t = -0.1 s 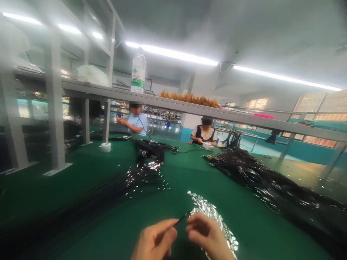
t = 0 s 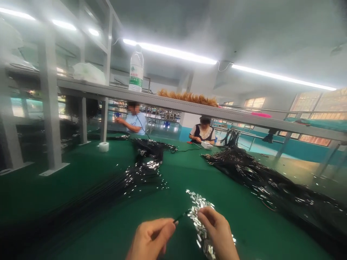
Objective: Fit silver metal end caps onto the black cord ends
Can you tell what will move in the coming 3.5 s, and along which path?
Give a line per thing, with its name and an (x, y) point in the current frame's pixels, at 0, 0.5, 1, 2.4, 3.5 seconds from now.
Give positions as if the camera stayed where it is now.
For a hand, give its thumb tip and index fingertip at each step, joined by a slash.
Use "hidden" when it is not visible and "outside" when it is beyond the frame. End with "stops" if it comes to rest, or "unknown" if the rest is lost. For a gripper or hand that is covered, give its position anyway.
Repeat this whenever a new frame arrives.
black cord with silver tip: (178, 218) (177, 216) (176, 213) (180, 234) (180, 235)
small silver metal end cap: hidden hidden (190, 209) (188, 230) (187, 235)
left hand: (176, 221)/(174, 250) (174, 218)/(177, 228) (175, 217)/(177, 221) (179, 235)/(177, 234) (178, 238)/(184, 229)
right hand: (195, 214)/(194, 218) (195, 215)/(189, 219) (196, 208)/(190, 207) (192, 227)/(189, 229) (192, 225)/(190, 225)

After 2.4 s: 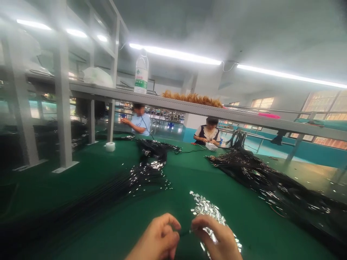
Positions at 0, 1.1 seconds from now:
left hand: (182, 236)/(180, 235) (181, 239)/(187, 229)

